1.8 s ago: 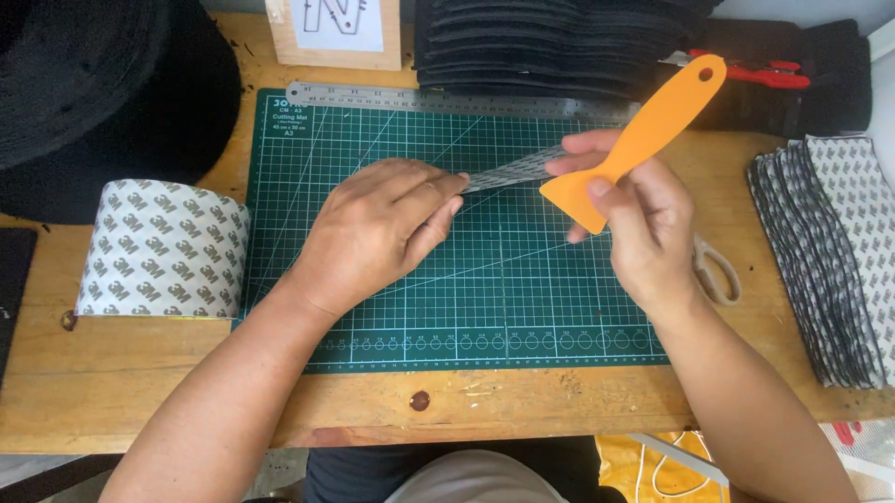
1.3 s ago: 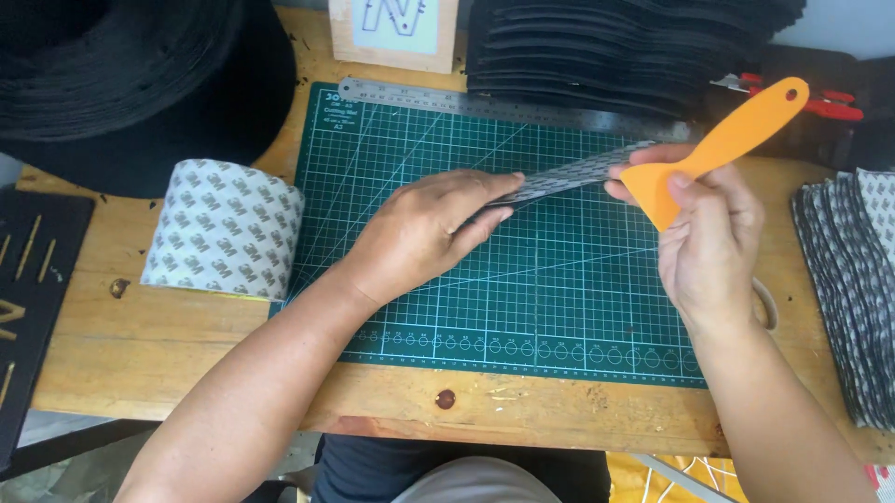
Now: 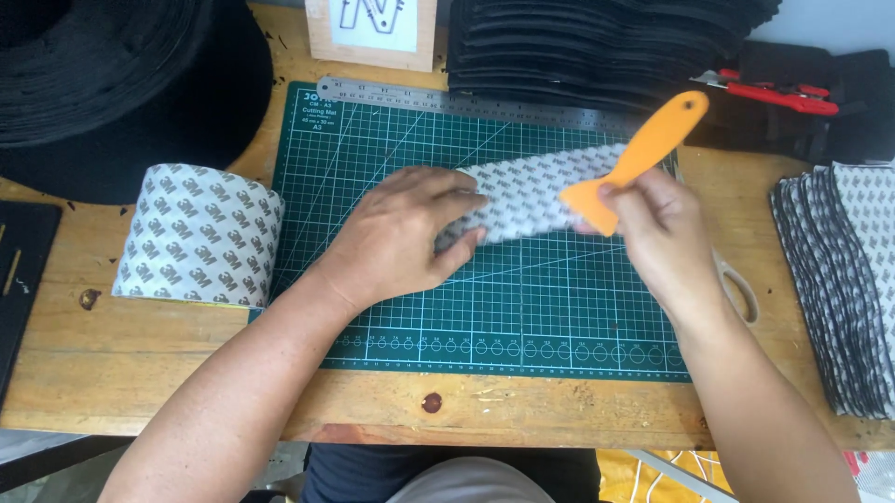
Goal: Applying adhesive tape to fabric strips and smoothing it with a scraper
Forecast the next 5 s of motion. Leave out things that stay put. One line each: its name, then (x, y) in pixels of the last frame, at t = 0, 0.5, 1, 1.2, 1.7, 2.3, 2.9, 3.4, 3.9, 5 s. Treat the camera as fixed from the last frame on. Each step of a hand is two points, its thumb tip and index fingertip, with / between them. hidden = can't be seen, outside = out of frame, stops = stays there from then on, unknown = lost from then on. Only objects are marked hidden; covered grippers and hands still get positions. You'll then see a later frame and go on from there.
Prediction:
orange plastic scraper: (638, 161) (579, 185) (564, 178) (558, 179) (556, 185) (553, 189) (550, 191) (548, 192) (554, 185) (517, 197)
left hand: (472, 236)/(481, 211) (480, 237)/(489, 214) (475, 231)/(494, 218) (475, 230)/(495, 216) (472, 229)/(492, 215) (473, 229)/(491, 215) (473, 229)/(491, 215) (473, 229)/(493, 215) (473, 230)/(494, 217) (463, 221)/(487, 204)
right hand: (602, 185)/(589, 176) (553, 211)/(556, 215) (543, 210)/(547, 221) (541, 211)/(544, 222) (539, 215)/(547, 227) (540, 222)/(547, 232) (541, 224)/(546, 234) (542, 231)/(548, 243) (533, 224)/(532, 228) (511, 228)/(517, 241)

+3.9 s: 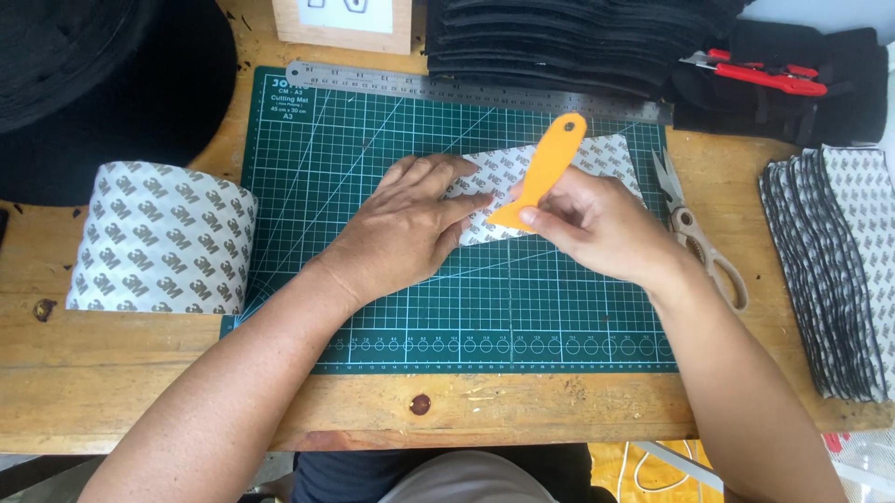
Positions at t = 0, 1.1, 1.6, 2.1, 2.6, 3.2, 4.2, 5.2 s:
orange plastic scraper: (543, 173) (504, 188) (562, 162) (560, 167) (582, 158) (595, 167) (628, 170) (709, 98)
left hand: (459, 223)/(481, 208) (448, 213)/(473, 195) (440, 218)/(473, 197) (433, 233)/(484, 206) (434, 226)/(483, 205) (430, 227)/(478, 200) (427, 222)/(474, 197) (479, 248)/(478, 196)
right hand: (521, 215)/(521, 219) (499, 220)/(506, 233) (543, 204)/(540, 210) (548, 210)/(541, 203) (564, 208)/(548, 196) (581, 212)/(579, 209) (616, 212)/(609, 212) (665, 124)/(657, 116)

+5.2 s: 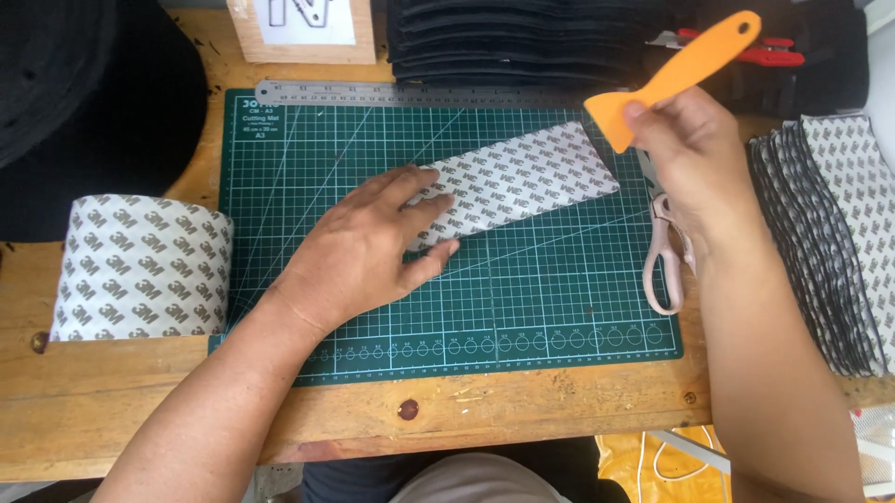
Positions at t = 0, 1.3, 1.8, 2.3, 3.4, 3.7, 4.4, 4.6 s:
orange plastic scraper: (668, 81) (702, 80) (584, 150) (565, 154) (515, 178) (512, 181) (511, 169) (491, 181)
fabric strip covered with 3M tape: (494, 190) (482, 165) (483, 188) stops
left hand: (452, 250)/(449, 198) (435, 205)/(436, 177) (447, 253)/(451, 226) (440, 241)/(449, 224) (437, 239)/(447, 221) (436, 239)/(448, 221) (402, 226)/(451, 197) (396, 224)/(448, 178)
right hand: (628, 111)/(620, 104) (642, 104)/(655, 87) (562, 188)/(554, 157) (545, 194)/(535, 179) (502, 212)/(506, 220) (499, 213)/(505, 223) (492, 207)/(503, 218) (479, 216)/(487, 228)

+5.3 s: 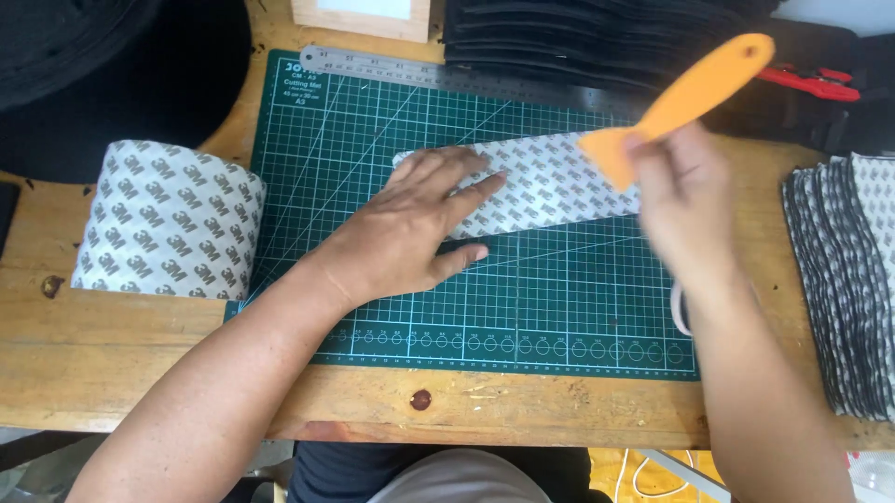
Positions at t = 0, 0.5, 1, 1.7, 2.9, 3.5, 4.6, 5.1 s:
orange plastic scraper: (674, 109) (717, 110) (711, 116) (587, 167) (568, 177) (567, 177) (575, 183) (710, 105)
fabric strip covered with 3M tape: (517, 186) (526, 170) (529, 156) (503, 188) (500, 188) (500, 188) (500, 188) (511, 183)
left hand: (484, 257)/(504, 175) (484, 210)/(492, 183) (478, 180)/(481, 171) (487, 237)/(506, 219) (485, 235)/(503, 218) (485, 233)/(503, 218) (485, 236)/(504, 219) (491, 226)/(509, 213)
right hand: (635, 142)/(622, 139) (688, 118)/(670, 115) (694, 119)/(673, 116) (569, 205)/(563, 207) (553, 211)/(557, 222) (555, 215)/(560, 223) (557, 218)/(559, 224) (677, 123)/(666, 123)

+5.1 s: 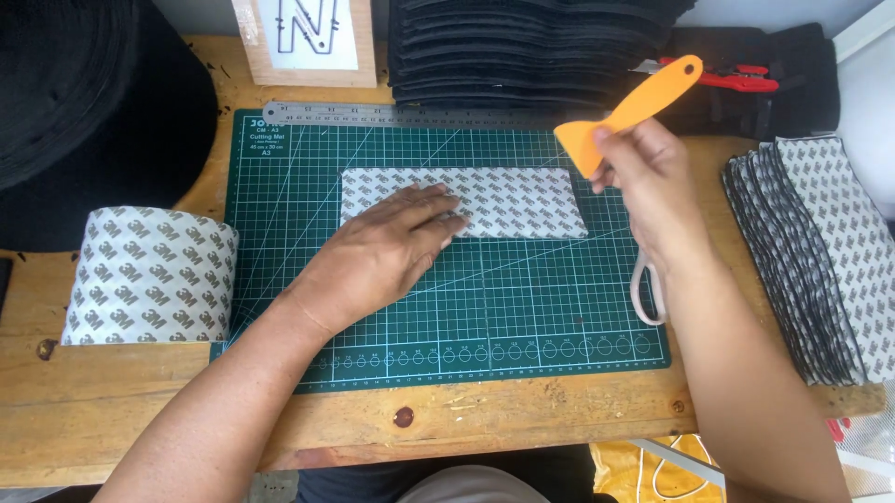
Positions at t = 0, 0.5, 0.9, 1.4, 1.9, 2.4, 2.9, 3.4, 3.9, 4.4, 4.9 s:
orange plastic scraper: (626, 113) (614, 129) (570, 151) (539, 185) (534, 187) (533, 191) (532, 194) (534, 190) (537, 198) (599, 132) (552, 161)
fabric strip covered with 3M tape: (461, 203) (453, 189) (444, 208) (439, 207) stops
left hand: (447, 244)/(463, 230) (432, 216)/(446, 205) (428, 255)/(459, 221) (473, 272)/(483, 248) (471, 272)/(481, 248) (471, 269)/(482, 248) (469, 269)/(481, 248) (468, 269)/(479, 249) (470, 271)/(480, 248) (468, 276)/(467, 256) (459, 258)/(458, 214)
right hand: (601, 132)/(594, 133) (595, 140)/(579, 134) (557, 182)/(549, 176) (522, 220)/(514, 215) (526, 226)/(530, 232) (528, 234)/(538, 240) (527, 235)/(535, 244) (520, 232)/(534, 242) (531, 236)/(526, 243) (568, 169)/(565, 160) (526, 202)/(518, 194)

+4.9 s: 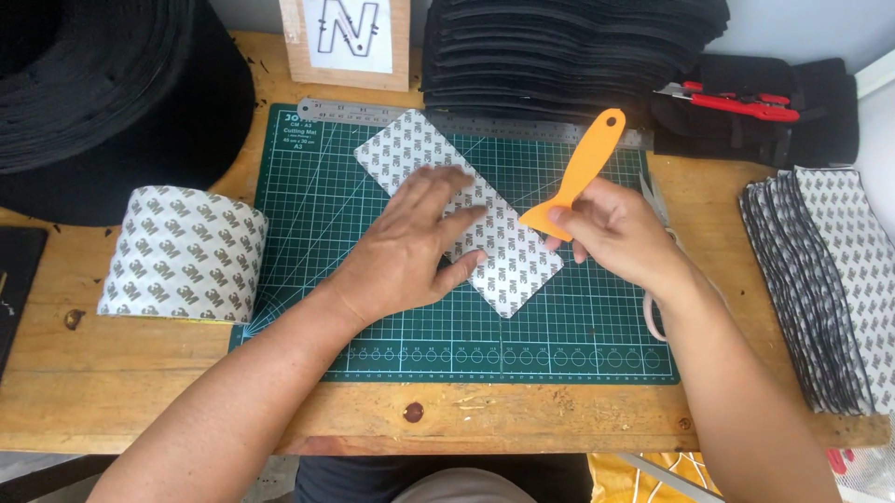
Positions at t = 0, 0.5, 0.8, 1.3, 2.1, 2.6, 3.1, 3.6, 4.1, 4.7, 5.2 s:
orange plastic scraper: (578, 173) (600, 160) (584, 167) (555, 194) (509, 243) (492, 291) (483, 319) (569, 196) (629, 153) (616, 196) (623, 197)
fabric strip covered with 3M tape: (459, 212) (465, 292) (466, 281) (468, 260) (468, 253) (468, 253) (468, 253) (469, 273) (450, 268) (443, 252) (454, 217)
left hand: (480, 260)/(482, 217) (486, 281)/(484, 262) (473, 268)/(476, 227) (475, 242)/(483, 214) (478, 248)/(477, 219) (477, 249)/(478, 218) (478, 247)/(479, 216) (481, 266)/(492, 237) (459, 262)/(477, 248) (488, 292)/(502, 199) (492, 268)/(505, 177)
right hand: (549, 211)/(540, 203) (565, 196)/(559, 187) (552, 205)/(548, 190) (528, 229)/(525, 221) (505, 269)/(512, 279) (488, 314)/(502, 320) (484, 345)/(498, 351) (536, 240)/(533, 234) (605, 169)/(600, 164) (609, 183)/(615, 194) (587, 200)/(578, 211)

